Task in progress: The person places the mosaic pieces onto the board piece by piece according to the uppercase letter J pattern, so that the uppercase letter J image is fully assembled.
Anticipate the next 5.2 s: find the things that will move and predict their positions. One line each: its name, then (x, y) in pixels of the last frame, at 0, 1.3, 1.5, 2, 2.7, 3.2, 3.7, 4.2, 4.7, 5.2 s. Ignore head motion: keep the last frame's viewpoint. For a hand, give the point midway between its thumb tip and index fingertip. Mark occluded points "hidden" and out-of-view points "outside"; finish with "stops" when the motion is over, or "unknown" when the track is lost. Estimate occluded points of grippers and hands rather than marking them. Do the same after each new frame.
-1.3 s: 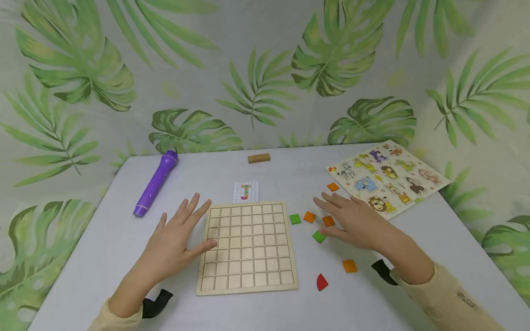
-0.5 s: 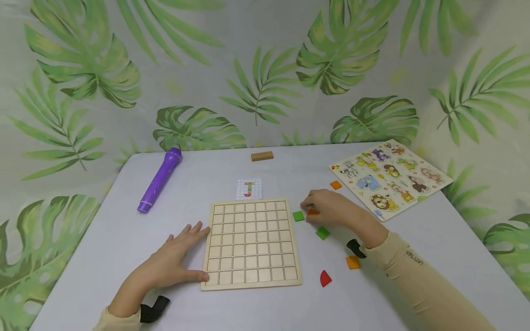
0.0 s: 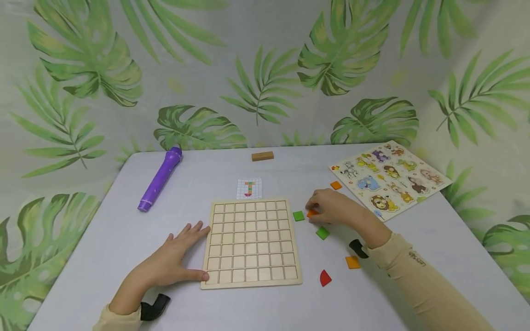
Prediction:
orange square tile: (312, 214) (267, 208) (258, 210) (244, 214) (240, 216) stops
right hand: (311, 215) (269, 211) (260, 211) (246, 216) (242, 218) (241, 218) (242, 217) (258, 208) (283, 203) (304, 204)

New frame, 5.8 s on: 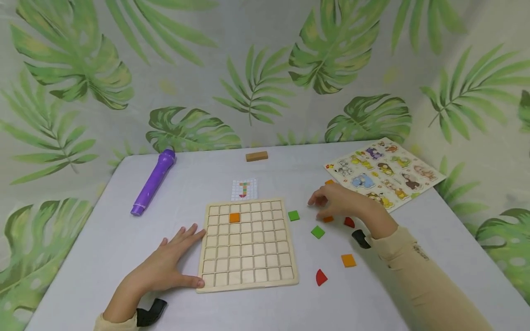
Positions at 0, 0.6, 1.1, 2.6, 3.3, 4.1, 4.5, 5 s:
orange square tile: (327, 218) (323, 215) (314, 210) (265, 210) (258, 215) stops
right hand: (315, 211) (324, 216) (314, 212) (266, 211) (260, 216) (258, 217) (260, 215) (269, 211)

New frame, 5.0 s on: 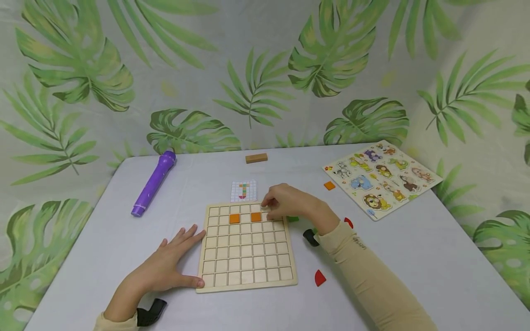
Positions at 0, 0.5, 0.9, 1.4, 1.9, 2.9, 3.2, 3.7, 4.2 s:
green square tile: (293, 218) (293, 218) (293, 218) (293, 217) (292, 216) (279, 212) (268, 211) (252, 214) (247, 216)
right hand: (268, 212) (284, 211) (293, 213) (298, 216) (299, 217) (285, 212) (274, 212) (259, 215) (254, 216)

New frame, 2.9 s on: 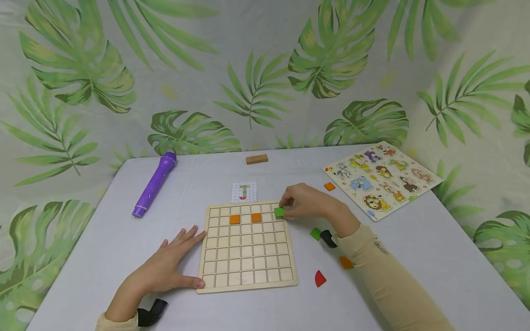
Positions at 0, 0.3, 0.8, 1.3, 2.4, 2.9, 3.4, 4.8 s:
green square tile: (279, 212) (268, 212) (252, 214) (247, 217) stops
right hand: (285, 212) (274, 213) (259, 215) (254, 217) (251, 219) (252, 219) (262, 213) (330, 188)

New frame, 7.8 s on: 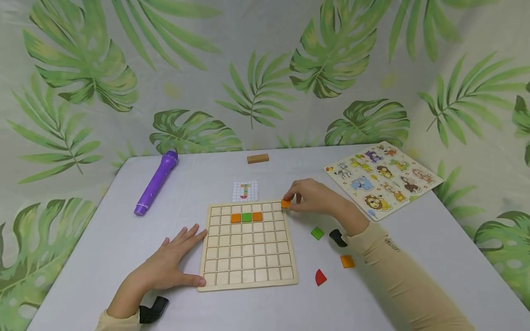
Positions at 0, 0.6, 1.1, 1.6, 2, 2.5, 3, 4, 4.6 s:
orange square tile: (286, 204) (260, 218) (251, 225) (248, 227) stops
right hand: (290, 205) (265, 219) (255, 226) (253, 228) (251, 229) (251, 229) (252, 230) (269, 224) (308, 229)

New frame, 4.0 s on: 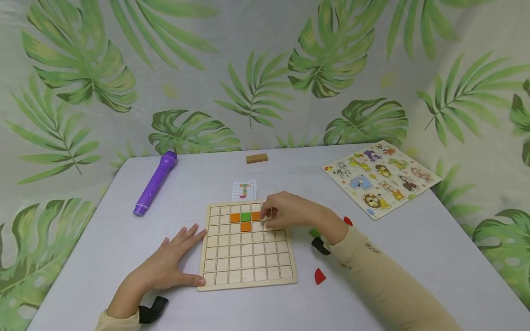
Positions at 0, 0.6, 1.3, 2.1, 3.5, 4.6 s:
green square tile: (315, 233) (315, 233) (316, 232) (315, 232) (265, 233) (248, 237)
right hand: (269, 223) (307, 228) (319, 234) (318, 234) (270, 235) (252, 239)

